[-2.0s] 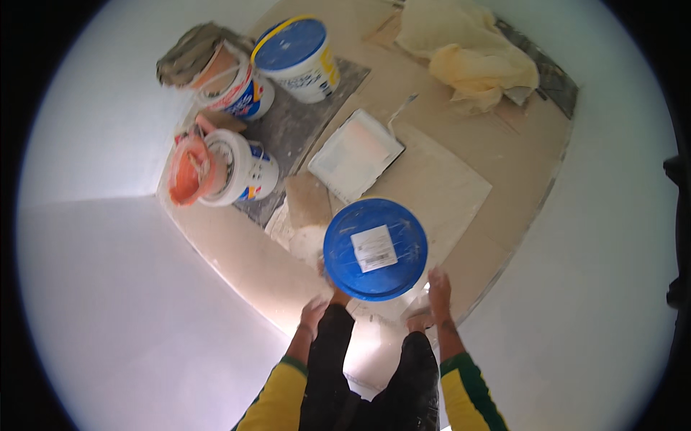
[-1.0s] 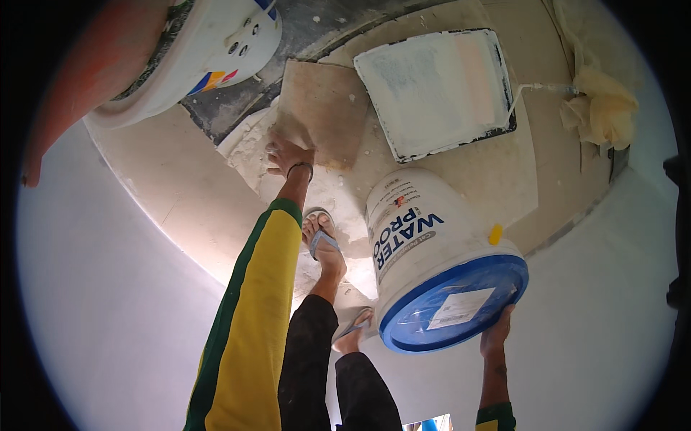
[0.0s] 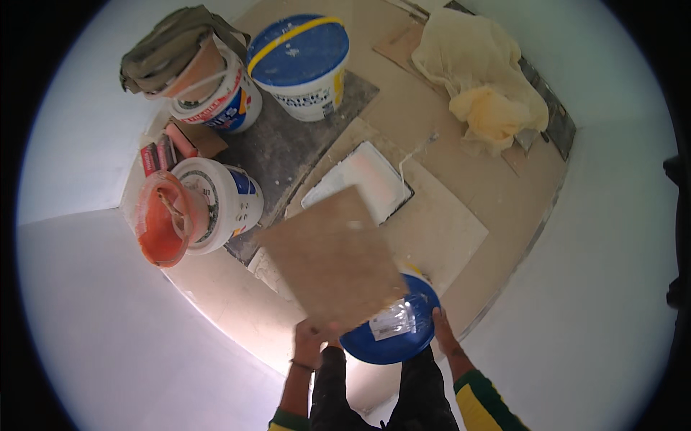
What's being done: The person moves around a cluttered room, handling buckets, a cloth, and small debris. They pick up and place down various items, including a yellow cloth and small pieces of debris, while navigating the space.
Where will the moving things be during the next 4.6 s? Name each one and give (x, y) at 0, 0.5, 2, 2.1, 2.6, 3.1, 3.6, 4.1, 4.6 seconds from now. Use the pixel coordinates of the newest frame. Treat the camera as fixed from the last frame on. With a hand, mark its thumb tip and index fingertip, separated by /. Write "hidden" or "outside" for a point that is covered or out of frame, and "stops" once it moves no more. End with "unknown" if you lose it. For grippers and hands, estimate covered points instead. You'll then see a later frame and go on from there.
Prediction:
white paint bucket with labelled blue lid: (393, 318) (384, 309) (332, 334) (320, 335) (278, 284) (278, 266) stops
square brown cardboard piece: (333, 259) (472, 253) (460, 230) stops
left hand: (336, 325)/(334, 319) (447, 289)/(437, 276) (318, 355)/(330, 338) (294, 359)/(309, 339) (237, 314)/(238, 314) (240, 338)/(221, 319) (309, 410)/(307, 406) (428, 332)/(434, 319) (428, 188)/(430, 191)
right hand: (441, 305)/(436, 302) (490, 279)/(487, 277) (341, 388)/(348, 386) (326, 386)/(338, 386) (261, 349)/(276, 345) (300, 368)/(299, 348) (490, 361)/(486, 361) (533, 295)/(524, 297) (603, 218)/(593, 213)

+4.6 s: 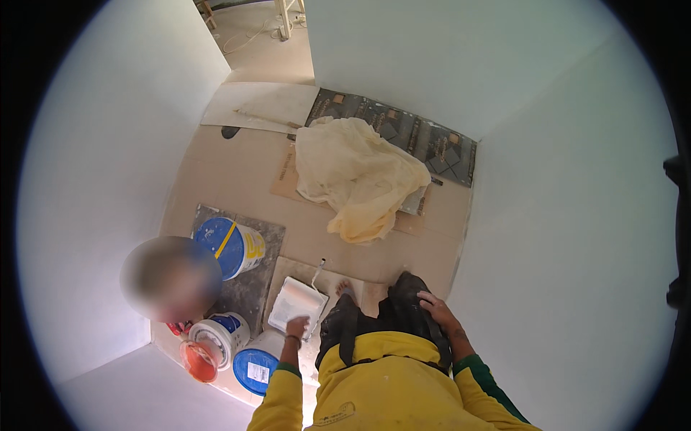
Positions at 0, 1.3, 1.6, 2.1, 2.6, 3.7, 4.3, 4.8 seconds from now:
long pole with blue end: (270, 119) (270, 119) (270, 119) (270, 119) (270, 119) (269, 116) (258, 51) outside
left hand: (305, 319)/(309, 318) (440, 295)/(442, 296) (422, 301)/(424, 301) (380, 304)/(379, 309) (298, 246)/(303, 250) (291, 201)/(288, 204) (283, 177)/(282, 181) (221, 211)/(222, 215)
right hand: (421, 302)/(419, 295) (390, 195)/(385, 199) (431, 195)/(427, 201) (424, 202)/(424, 206) (398, 173)/(401, 176) (293, 132)/(299, 128) (290, 83)/(295, 81) outside

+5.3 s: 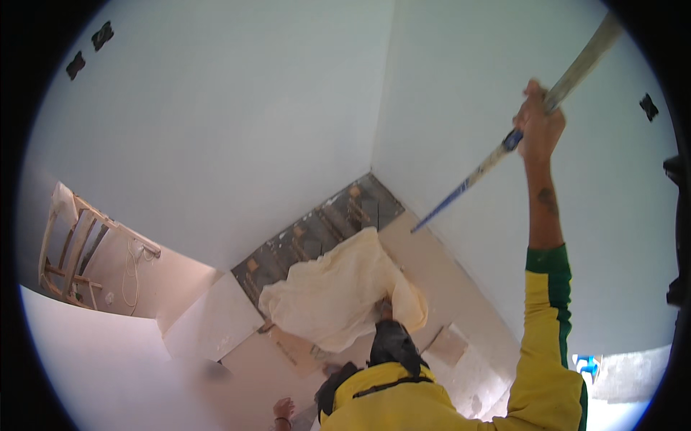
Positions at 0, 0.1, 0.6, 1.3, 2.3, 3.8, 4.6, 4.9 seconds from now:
long pole with blue end: (534, 119) (510, 67) (464, 40) (408, 85) (363, 147) hidden hidden hidden
left hand: (288, 399)/(290, 398) (290, 385)/(293, 385) (345, 363)/(344, 364) (370, 376)/(367, 375) (309, 418)/(311, 418) (144, 314)/(147, 317) (108, 282)/(112, 285) (109, 297)/(113, 300)
right hand: (528, 82)/(521, 96) (507, 87)/(504, 102) (445, 75)/(446, 88) (415, 63)/(422, 61) (272, 287)/(272, 287) (163, 241)/(165, 241) (94, 260)/(97, 263) (94, 274)/(97, 277)

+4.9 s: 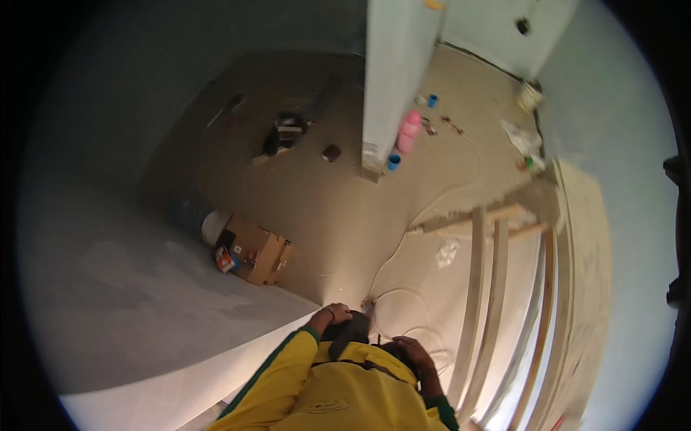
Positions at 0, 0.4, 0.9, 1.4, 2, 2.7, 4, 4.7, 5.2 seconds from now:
yellow cloth bag: hidden hidden (281, 101) (281, 101) (281, 101) (281, 101) (241, 117) (225, 141) (226, 138)
small white bucket of supplies: hidden (236, 103) (236, 103) (236, 103) (236, 103) (236, 103) (236, 100) (246, 81) (235, 83)
left hand: (350, 318)/(347, 313) (318, 246)/(318, 247) (293, 266)/(294, 266) (275, 239)/(276, 244) (223, 144)/(223, 149) (214, 124)/(217, 123) (228, 90)/(228, 91) (242, 71)/(241, 74) (232, 72)/(232, 74)
right hand: (399, 343)/(393, 338) (396, 245)/(388, 247) (381, 175)/(380, 181) (310, 137)/(310, 141) (303, 122)/(302, 124) (291, 114)/(291, 118) (248, 113)/(249, 118) (218, 140)/(216, 145) (217, 137)/(217, 141)

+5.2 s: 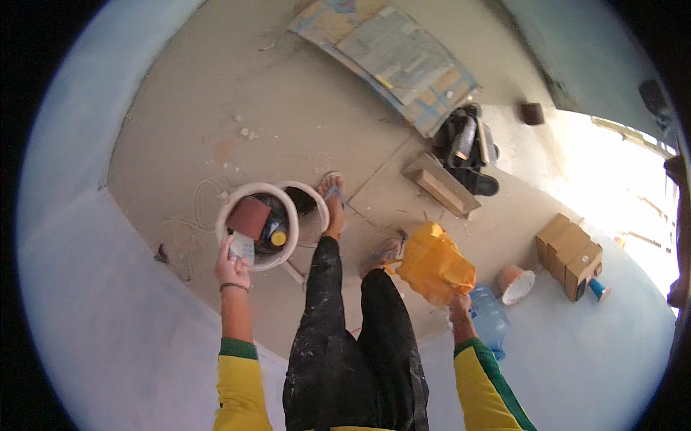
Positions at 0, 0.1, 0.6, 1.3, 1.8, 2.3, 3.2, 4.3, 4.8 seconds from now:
yellow cloth bag: (434, 265) (435, 266) (448, 289) (354, 316) (382, 294) (365, 270) (363, 263) (358, 253) (354, 253)
small white bucket of supplies: (257, 225) (261, 232) (286, 226) (289, 213) stops
small brown roll with blue tape: hidden hidden (405, 235) (405, 235) (405, 235) (405, 235) (411, 231) (358, 252) hidden
left hand: (228, 240)/(231, 240) (233, 244)/(234, 246) (259, 237)/(262, 235) (342, 284)/(342, 248) (362, 302)/(367, 281) (364, 268)/(351, 270) (351, 258)/(344, 263) (352, 255)/(349, 250) (341, 258)/(334, 253)
right hand: (455, 287)/(453, 287) (455, 293)/(453, 291) (460, 322)/(452, 318) (389, 325)/(379, 322) (423, 286)/(420, 279) (422, 248)/(423, 251) (409, 236)/(413, 234) (369, 255)/(365, 249) (410, 232)/(411, 228)

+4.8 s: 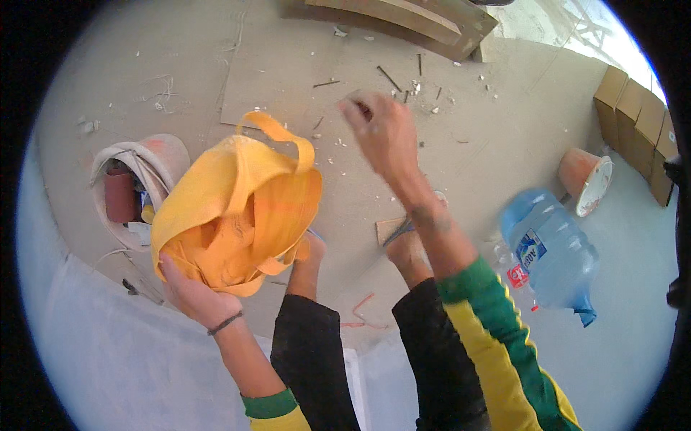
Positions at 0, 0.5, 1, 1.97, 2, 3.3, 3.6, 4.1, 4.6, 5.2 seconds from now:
yellow cloth bag: (235, 213) (230, 201) (231, 194) (261, 200) (259, 203) (254, 191) (257, 190) (279, 193) (259, 191) (276, 184)
dark drill bit: (371, 156) (371, 156) (371, 156) (371, 156) (371, 156) (390, 109) (384, 106) hidden hidden hidden
bunch of nails: (394, 84) (394, 84) (394, 84) (394, 84) (394, 84) (406, 112) (398, 108) hidden hidden hidden
long nail: (326, 83) (343, 95) hidden hidden hidden hidden hidden hidden hidden hidden
left hand: (166, 252)/(178, 237) (164, 239)/(178, 226) (177, 230)/(183, 220) (207, 225)/(220, 220) (202, 226)/(216, 220) (197, 220)/(205, 210) (203, 217)/(210, 206) (218, 218)/(224, 206) (202, 216)/(210, 204) (227, 201)/(235, 195)
right hand: (340, 114)/(343, 105) (337, 105)/(340, 94) (333, 121)/(335, 113) (228, 206)/(231, 203) (231, 205)/(232, 199) (392, 116)/(402, 115) (392, 116)/(399, 112) (259, 195)/(266, 183) (414, 73)/(425, 76) (337, 166)/(343, 174)

